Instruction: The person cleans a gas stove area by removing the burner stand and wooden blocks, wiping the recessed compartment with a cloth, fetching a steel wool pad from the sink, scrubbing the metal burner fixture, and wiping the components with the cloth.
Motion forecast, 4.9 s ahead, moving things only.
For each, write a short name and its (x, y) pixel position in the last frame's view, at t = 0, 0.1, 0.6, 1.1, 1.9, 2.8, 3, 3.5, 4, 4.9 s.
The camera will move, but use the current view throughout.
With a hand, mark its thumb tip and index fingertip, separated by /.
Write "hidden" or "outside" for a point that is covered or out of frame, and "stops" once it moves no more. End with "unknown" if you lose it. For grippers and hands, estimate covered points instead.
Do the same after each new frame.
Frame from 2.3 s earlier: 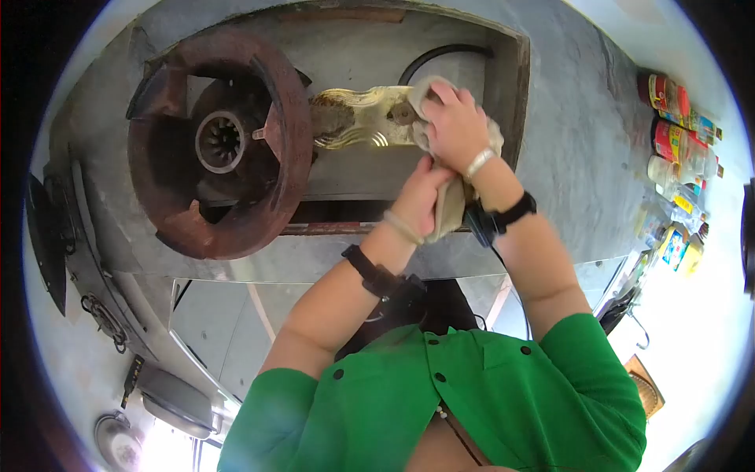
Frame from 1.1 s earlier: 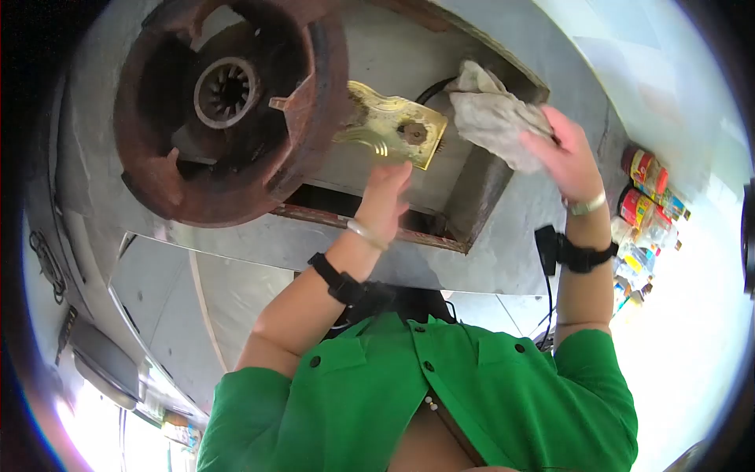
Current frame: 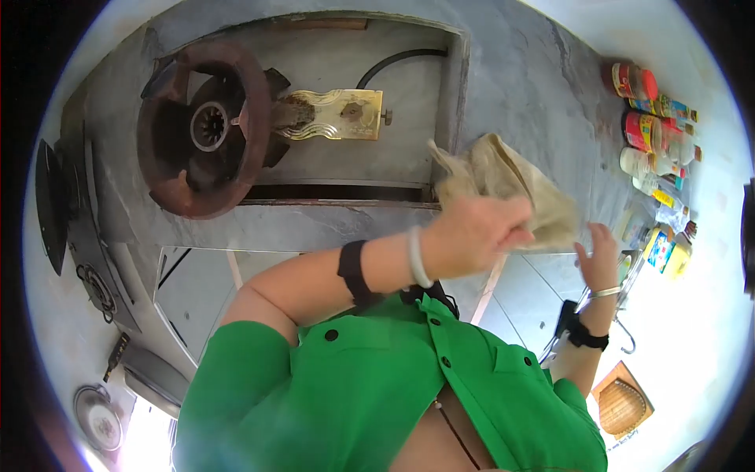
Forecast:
beige cleaning cloth: (507, 183) (482, 176) (505, 157) (548, 127) (552, 122) stops
rusty gas burner with brass fixture: (212, 127) (212, 127) (212, 127) (212, 127) (214, 128) (216, 111) (236, 121) (286, 128) (325, 116) (405, 129)
left hand: (519, 243)/(515, 228) (537, 255)/(535, 241) (440, 241)/(451, 231) (146, 224)/(150, 223) (152, 160)/(153, 151) (128, 139)/(136, 146) (135, 172)/(142, 179) (169, 230)/(162, 225) (179, 229)/(164, 222) (295, 258)/(267, 252)
right hand: (582, 242)/(591, 226) (530, 252)/(530, 234) (569, 171)/(545, 143) (565, 149)/(587, 138) (324, 127)/(317, 91) (342, 121)/(349, 76) (368, 108)/(375, 68) (433, 95)/(439, 56) (475, 96)/(479, 58) (516, 79)/(513, 48)

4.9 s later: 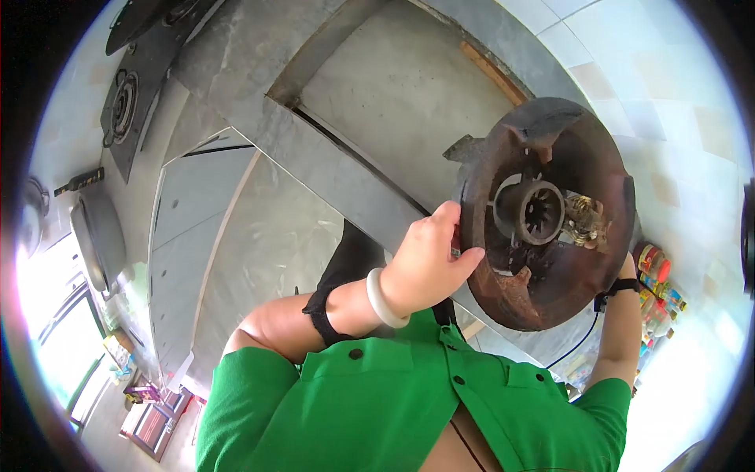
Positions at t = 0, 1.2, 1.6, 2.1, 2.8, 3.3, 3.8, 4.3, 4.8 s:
beige cleaning cloth: (591, 261) (591, 261) (582, 275) (593, 324) (613, 337) (646, 291) (647, 280) (646, 280) (655, 283)
rusty gas burner with brass fixture: (540, 214) (577, 253) (584, 266) (576, 287) (546, 287) (571, 290) (576, 290) (576, 292) (580, 316)
left hand: (480, 252)/(456, 231) (513, 275)/(524, 251) (529, 282)/(536, 265) (502, 327)/(506, 333) (498, 427)/(515, 383) (555, 421)/(562, 386) (560, 403)/(567, 381) (514, 387)/(513, 381) (539, 342)/(525, 347)
right hand: (594, 223)/(604, 201) (609, 261)/(627, 250) (581, 283)/(595, 267) (608, 325)/(604, 319) (606, 328)/(617, 310) (630, 302)/(640, 272) (633, 294)/(646, 266) (632, 293)/(647, 264) (671, 288)/(680, 283)

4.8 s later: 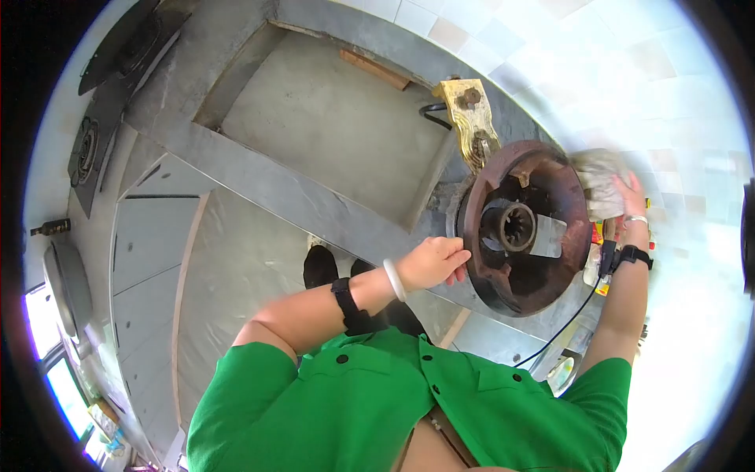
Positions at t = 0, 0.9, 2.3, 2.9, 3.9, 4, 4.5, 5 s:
beige cleaning cloth: (599, 183) (610, 207) (660, 303) (335, 94) (302, 74) (344, 92) (346, 108) (323, 100)
left hand: (468, 253)/(457, 266) (460, 227)/(450, 223) (535, 62)/(559, 82) (263, 112)/(287, 111) (261, 88)/(275, 82) (284, 102)/(299, 96) (221, 124)/(236, 117) (201, 119)/(214, 109)
right hand: (616, 175)/(626, 170) (663, 188)/(664, 201) unknown

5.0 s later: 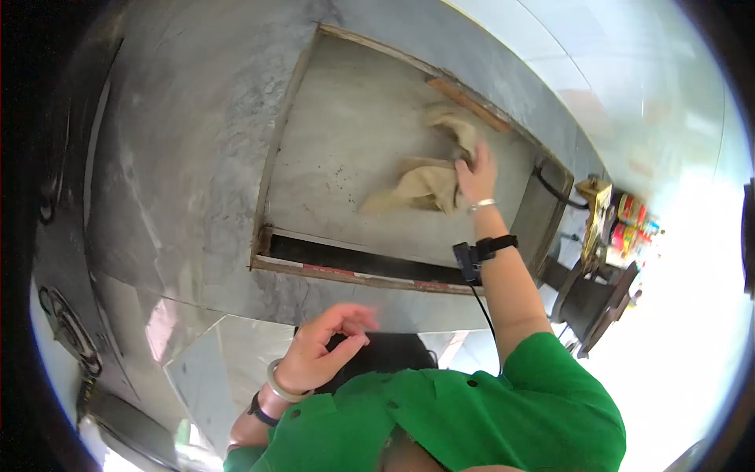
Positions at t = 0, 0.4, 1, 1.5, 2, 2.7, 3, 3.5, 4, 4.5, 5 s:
beige cleaning cloth: (431, 175) (361, 146) (329, 201) (310, 188) (392, 127) (301, 211) (391, 251) (347, 237) (310, 226) (293, 219) (302, 212)
left hand: (359, 341)/(368, 313) (321, 351)/(324, 324) (288, 362)/(288, 333) (310, 348)/(313, 320) (345, 380)/(341, 356) (372, 399)/(368, 383) (351, 400)/(344, 384) (346, 403)/(341, 388) (344, 397)/(338, 382) (353, 394)/(347, 378) (370, 380)/(368, 361)
right hand: (452, 161)/(465, 138) (375, 120)/(383, 88) (333, 179)/(314, 168) (322, 168)/(297, 151) (397, 127)/(384, 104) (308, 209)/(282, 204) (384, 242)/(359, 245) (358, 230)/(331, 231) (320, 227)/(296, 218) (297, 205)/(291, 190) (315, 209)/(297, 204)

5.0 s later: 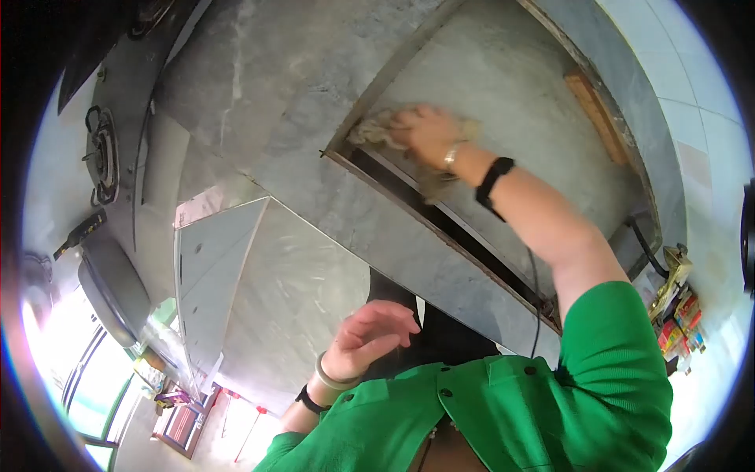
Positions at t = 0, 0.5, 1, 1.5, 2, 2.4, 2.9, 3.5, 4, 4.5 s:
beige cleaning cloth: (401, 139) (390, 93) (401, 47) (501, 78) (566, 215) (579, 203) (585, 180) (586, 184) (570, 148) (580, 208)
wooden blocks: (597, 116) (597, 116) (597, 116) (597, 116) (597, 116) (584, 116) (573, 144) (530, 148) (533, 148) (582, 101)
left hand: (391, 339)/(401, 314) (368, 342)/(372, 320) (372, 353)/(378, 329) (367, 260)/(377, 234) (565, 96)/(565, 80) (568, 106)/(555, 88) (525, 146)/(512, 106) (445, 145)/(482, 105) (447, 117)/(488, 97) (545, 82)/(559, 65)
right hand: (416, 142)/(400, 129) (399, 66)/(391, 63) (397, 32)/(420, 34) (521, 66)/(531, 51) (599, 209)/(612, 215) (605, 195)/(620, 188) (610, 162)/(617, 162) (610, 161)/(614, 155) (581, 162)/(572, 141) (594, 207)/(609, 201)

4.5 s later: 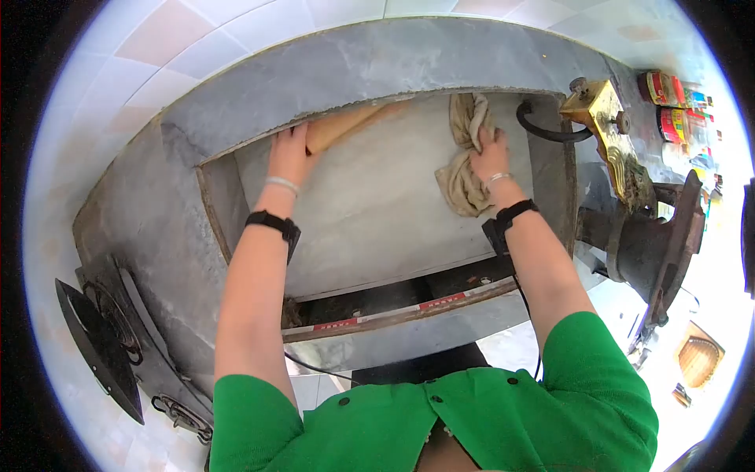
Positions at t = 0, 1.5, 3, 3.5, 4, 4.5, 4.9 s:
beige cleaning cloth: (466, 163) (513, 185) (413, 180) (390, 171) (495, 191) (490, 209) (375, 241)
wooden blocks: (348, 122) (368, 98) (378, 103) stops
left hand: (314, 151)/(306, 125) (287, 93)/(312, 94) (450, 169)/(438, 155) (386, 162)/(383, 147) (519, 208)/(533, 199) (507, 246)/(522, 246) (364, 265)/(382, 266)
right hand: (475, 148)/(483, 124) (518, 175)/(522, 167) (536, 320)/(544, 292) (542, 322)/(549, 295) (544, 333)/(550, 306) (528, 342)/(533, 316) (508, 346)/(511, 319)

